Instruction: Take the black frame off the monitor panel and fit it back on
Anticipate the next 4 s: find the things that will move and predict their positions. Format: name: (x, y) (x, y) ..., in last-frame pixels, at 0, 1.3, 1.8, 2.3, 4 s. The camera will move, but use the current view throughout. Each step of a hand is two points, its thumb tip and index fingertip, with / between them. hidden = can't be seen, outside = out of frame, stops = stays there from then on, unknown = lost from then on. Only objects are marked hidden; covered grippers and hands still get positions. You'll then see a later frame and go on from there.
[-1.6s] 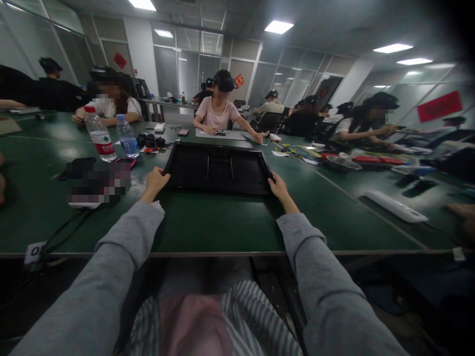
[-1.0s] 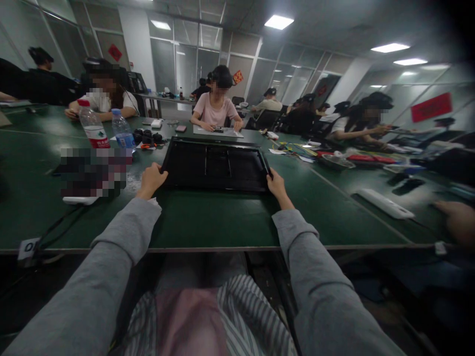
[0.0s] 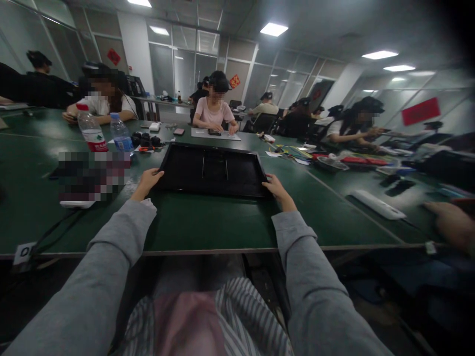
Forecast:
black rectangular monitor frame: (213, 169) (276, 167) (308, 175) (310, 173) (211, 167)
black plastic monitor panel: (215, 171) (276, 169) (308, 177) stops
left hand: (163, 172)/(162, 170) (171, 163)/(159, 146) (163, 160)/(157, 145) (162, 160)/(160, 146) (163, 174)/(160, 174)
right hand: (261, 182)/(263, 173) (293, 179)/(311, 177) (302, 179)/(304, 173) (297, 179)/(306, 166) (259, 182)/(259, 179)

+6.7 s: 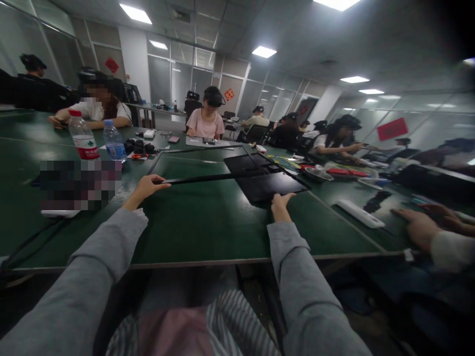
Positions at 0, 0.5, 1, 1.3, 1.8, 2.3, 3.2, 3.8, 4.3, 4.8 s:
black rectangular monitor frame: (212, 161) (215, 168) (215, 171) (213, 176) (209, 178) (207, 177) (207, 177) (207, 178) (205, 181) (211, 183)
black plastic monitor panel: (238, 180) (216, 176) (213, 178) (213, 178) (209, 180) (207, 179) (207, 179) (207, 179) (205, 182) (211, 184)
left hand: (173, 186)/(165, 184) (175, 188)/(168, 184) (176, 193)/(172, 189) (177, 193)/(173, 188) (158, 180)/(157, 177) (155, 179)/(154, 179) (154, 179)/(153, 179) (169, 180)/(164, 169) (159, 175)/(155, 174) (158, 175)/(156, 176)

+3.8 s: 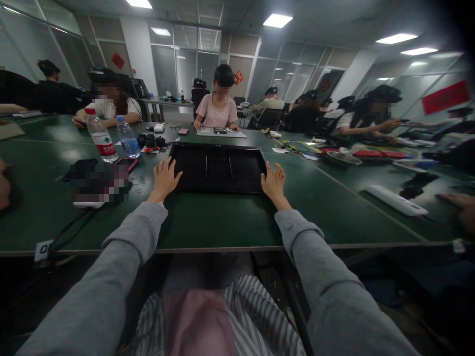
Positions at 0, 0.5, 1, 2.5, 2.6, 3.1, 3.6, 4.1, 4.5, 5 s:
black rectangular monitor frame: (218, 167) (216, 171) (222, 172) hidden (323, 155) (251, 146) (216, 155) (218, 168) (218, 170) (217, 173)
black plastic monitor panel: (218, 168) (217, 172) (222, 173) (314, 172) stops
left hand: (180, 172)/(175, 161) (171, 167)/(167, 166) (170, 167)/(168, 168) (158, 167)/(156, 168) (158, 167)/(156, 168) (161, 165)/(156, 165) (166, 164)/(164, 169) (169, 175)/(168, 176) (171, 177)/(169, 178) (173, 176)/(170, 176)
right hand: (263, 175)/(267, 162) (267, 181)/(265, 173) (269, 175)/(270, 167) unknown

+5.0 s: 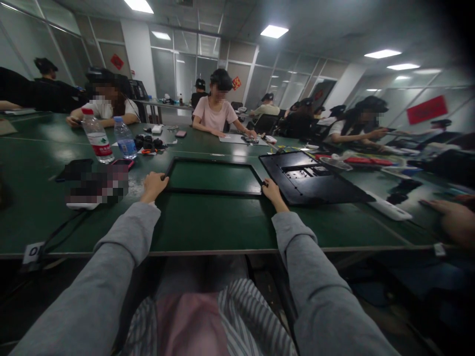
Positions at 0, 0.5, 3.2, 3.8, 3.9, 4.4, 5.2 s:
black rectangular monitor frame: (214, 176) (216, 176) (219, 139) (222, 161) (222, 159) (223, 168) (216, 170)
black plastic monitor panel: (308, 177) (308, 177) (245, 167) (222, 169) (221, 170) (221, 170) (217, 171)
left hand: (170, 177)/(167, 178) (191, 194)/(184, 190) (182, 171)/(173, 171) (186, 182)/(179, 178) (186, 183)/(181, 179) (185, 185)/(182, 182) (168, 175)/(165, 175)
right hand: (264, 186)/(264, 179) (263, 185)/(263, 179) (269, 178)/(273, 167) (267, 173)/(269, 171) (270, 176)/(270, 169) (268, 181)/(267, 174) (266, 183)/(266, 174)

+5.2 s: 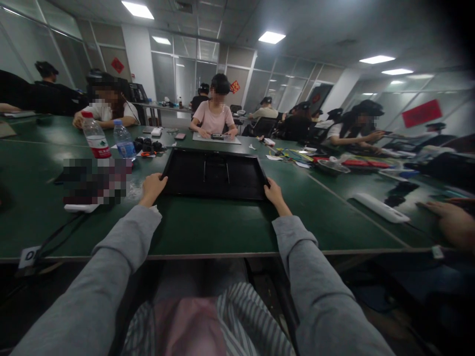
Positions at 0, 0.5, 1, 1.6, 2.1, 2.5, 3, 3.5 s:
black rectangular monitor frame: (215, 172) (216, 173) (220, 175) (278, 169) (313, 179) (293, 167) (267, 152) (224, 155)
black plastic monitor panel: (216, 174) (216, 174) (220, 176) (278, 171) (310, 181) stops
right hand: (265, 186)/(265, 177) (263, 186)/(264, 176) (266, 181)/(266, 173) (298, 187)/(314, 188) (325, 204)/(348, 201) unknown

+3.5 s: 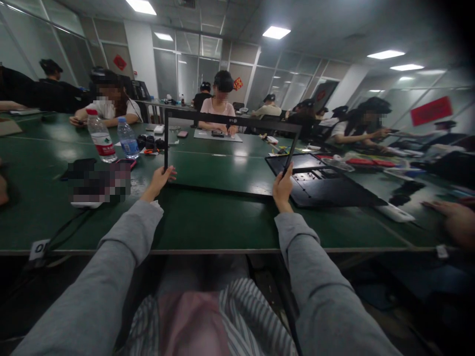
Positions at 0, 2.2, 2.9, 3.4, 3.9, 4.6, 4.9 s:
black rectangular monitor frame: (226, 153) (221, 174) (222, 169) (223, 147) (219, 134) (220, 162) (219, 165)
black plastic monitor panel: (317, 179) (317, 179) (317, 179) (314, 176) (260, 167) (220, 169) (219, 169)
right hand: (279, 174)/(290, 165) (268, 189)/(266, 179) (295, 176)/(309, 164) (291, 179)/(303, 171) (274, 179)/(288, 171) (266, 173)/(267, 171) (266, 182)/(268, 174)

